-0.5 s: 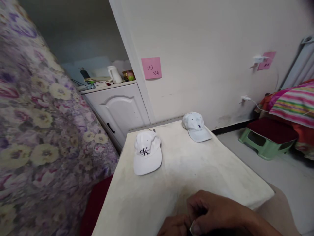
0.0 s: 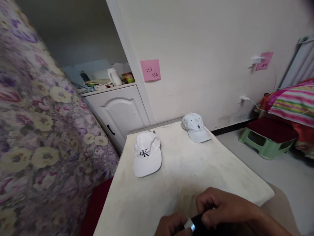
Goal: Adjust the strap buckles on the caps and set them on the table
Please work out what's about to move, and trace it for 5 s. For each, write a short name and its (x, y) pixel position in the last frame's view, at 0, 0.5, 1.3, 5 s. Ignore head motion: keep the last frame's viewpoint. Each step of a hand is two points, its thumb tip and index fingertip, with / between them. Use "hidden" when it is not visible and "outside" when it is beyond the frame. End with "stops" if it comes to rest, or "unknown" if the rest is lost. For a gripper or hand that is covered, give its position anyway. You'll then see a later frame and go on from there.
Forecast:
dark navy baseball cap: (200, 227) (189, 199) (197, 162) (202, 170)
right hand: (203, 226)/(206, 225) (200, 168)/(202, 178) (195, 156)/(194, 158) (212, 168)/(215, 163)

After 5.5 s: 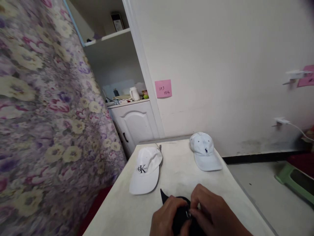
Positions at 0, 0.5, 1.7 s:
left hand: (183, 218)/(190, 208) (185, 218)/(189, 209) (190, 221)/(193, 214)
right hand: (195, 211)/(196, 214) (192, 205)/(194, 210) (202, 216)/(200, 219)

